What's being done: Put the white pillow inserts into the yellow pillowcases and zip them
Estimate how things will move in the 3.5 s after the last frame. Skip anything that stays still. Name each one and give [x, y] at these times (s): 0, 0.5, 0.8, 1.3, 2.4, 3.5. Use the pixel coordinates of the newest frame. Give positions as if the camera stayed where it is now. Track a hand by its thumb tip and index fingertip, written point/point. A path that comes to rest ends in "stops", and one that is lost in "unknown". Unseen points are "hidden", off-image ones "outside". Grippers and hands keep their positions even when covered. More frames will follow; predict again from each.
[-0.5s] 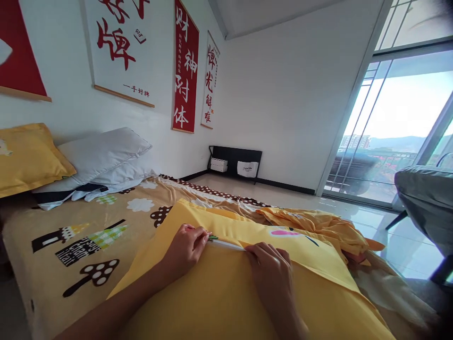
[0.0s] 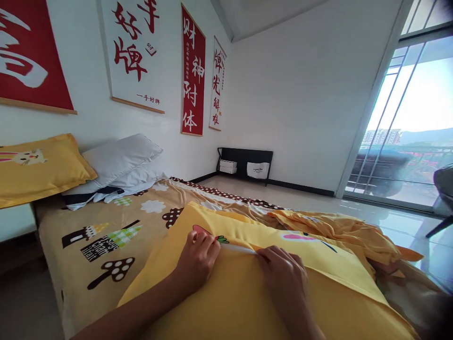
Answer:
yellow pillow with carrot print: [244, 283] [246, 286] [245, 288] [242, 287] [243, 286] [265, 302]
left hand: [213, 248]/[217, 246] [208, 243]/[210, 247] [205, 236]/[205, 243] [198, 231]/[199, 238] [206, 236]/[207, 241] [198, 214]/[196, 215]
right hand: [263, 252]/[255, 257] [261, 253]/[254, 259] [261, 253]/[253, 259] [259, 254]/[253, 259] [280, 255]/[275, 240] [390, 299]/[389, 316]

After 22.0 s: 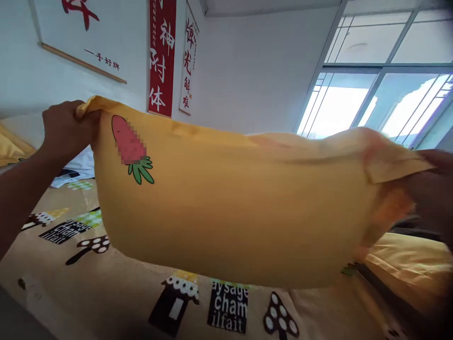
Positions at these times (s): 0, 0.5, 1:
yellow pillow with carrot print: [237, 203] [227, 226] [218, 245]

